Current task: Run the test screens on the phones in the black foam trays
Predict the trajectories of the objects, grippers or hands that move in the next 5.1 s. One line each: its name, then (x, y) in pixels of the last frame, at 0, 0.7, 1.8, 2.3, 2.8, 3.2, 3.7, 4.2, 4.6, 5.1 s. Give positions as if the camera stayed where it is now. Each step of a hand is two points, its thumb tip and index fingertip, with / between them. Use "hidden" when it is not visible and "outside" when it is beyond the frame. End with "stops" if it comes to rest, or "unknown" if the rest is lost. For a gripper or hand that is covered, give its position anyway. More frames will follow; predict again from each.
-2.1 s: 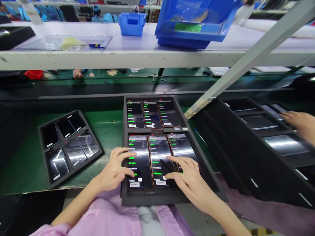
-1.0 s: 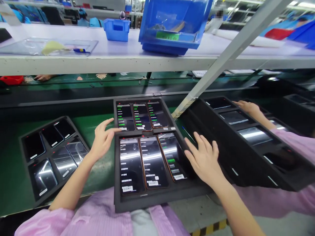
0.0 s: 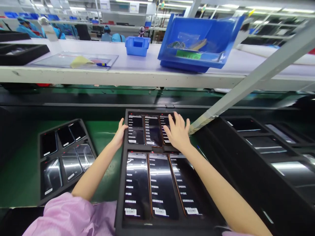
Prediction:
left hand: (128, 126)/(123, 118) (132, 134)/(123, 118) (129, 169)/(121, 144) (129, 191)/(123, 158) (127, 188)/(121, 158) (124, 178)/(120, 158) (120, 171)/(129, 161) (131, 145)/(133, 143) (125, 150)/(131, 145) (127, 198)/(122, 168)
right hand: (165, 126)/(167, 116) (160, 133)/(152, 135) (190, 175)/(175, 171) (183, 203)/(166, 196) (215, 208)/(192, 197) (212, 203)/(191, 190) (189, 184)/(177, 172) (154, 144)/(149, 140) (172, 137)/(167, 138) (197, 196)/(194, 175)

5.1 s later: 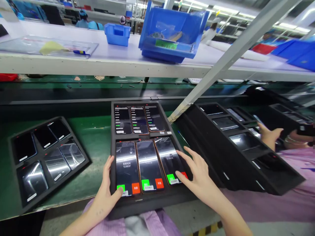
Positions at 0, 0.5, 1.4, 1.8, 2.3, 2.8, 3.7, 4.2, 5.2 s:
left hand: (119, 184)/(112, 158) (118, 181)/(111, 156) (114, 145)/(113, 134) (118, 132)/(120, 129) (118, 132)/(120, 124) (117, 131)/(118, 123) (115, 132)/(116, 125) (114, 131)/(113, 124) (119, 179)/(111, 152)
right hand: (178, 169)/(175, 153) (163, 179)/(161, 162) (165, 157)/(158, 156) (151, 131)/(146, 129) (158, 121)/(152, 125) (165, 121)/(158, 123) (163, 121)/(157, 122) (160, 122)/(154, 125) (167, 182)/(153, 180)

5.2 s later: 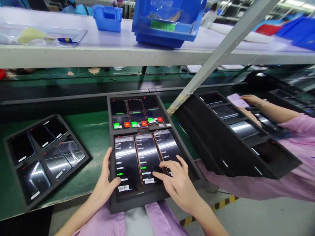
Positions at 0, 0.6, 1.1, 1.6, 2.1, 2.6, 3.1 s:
left hand: (119, 175)/(110, 148) (113, 147)/(110, 134) (116, 132)/(116, 125) (119, 148)/(114, 132) (120, 179)/(112, 149) (104, 168)/(98, 151) (33, 187)/(19, 200)
right hand: (167, 175)/(153, 173) (164, 140)/(153, 138) (142, 121)/(138, 126) (159, 126)/(154, 124) (168, 169)/(166, 149) (161, 167)/(166, 145) (183, 156)/(184, 139)

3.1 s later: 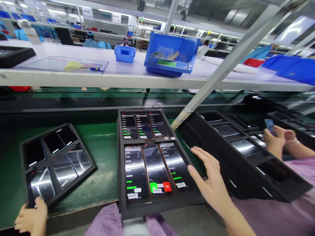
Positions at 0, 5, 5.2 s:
black foam tray holding six phones: (57, 163) hidden (148, 150)
left hand: (41, 192)/(24, 205) (141, 130)/(142, 126) (138, 129)/(135, 123)

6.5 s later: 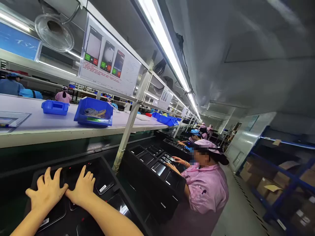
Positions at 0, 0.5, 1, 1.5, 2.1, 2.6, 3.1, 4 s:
left hand: (61, 180)/(60, 169) (66, 180)/(64, 164) (67, 180)/(64, 166) (70, 180)/(71, 171) (70, 181)/(72, 173) (69, 177)/(70, 172) outside outside
right hand: (64, 193)/(85, 167) (65, 192)/(86, 166) (89, 172)/(95, 164) (96, 177)/(106, 164) (97, 177)/(105, 161) (93, 172)/(100, 160) outside/(105, 222) outside/(104, 215)

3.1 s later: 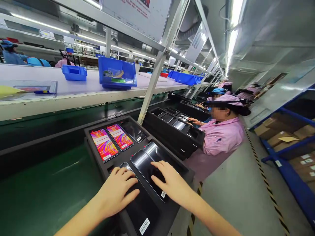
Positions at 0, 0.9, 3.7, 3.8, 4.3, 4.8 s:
left hand: (137, 189)/(139, 184) (139, 188)/(140, 181) (134, 181)/(137, 166) (135, 182)/(139, 166) (115, 160)/(117, 156) (100, 139)/(98, 142)
right hand: (154, 173)/(150, 160) (142, 177)/(148, 156) (156, 167)/(160, 146) (157, 165)/(160, 146) (162, 144)/(156, 138) (138, 129)/(135, 132)

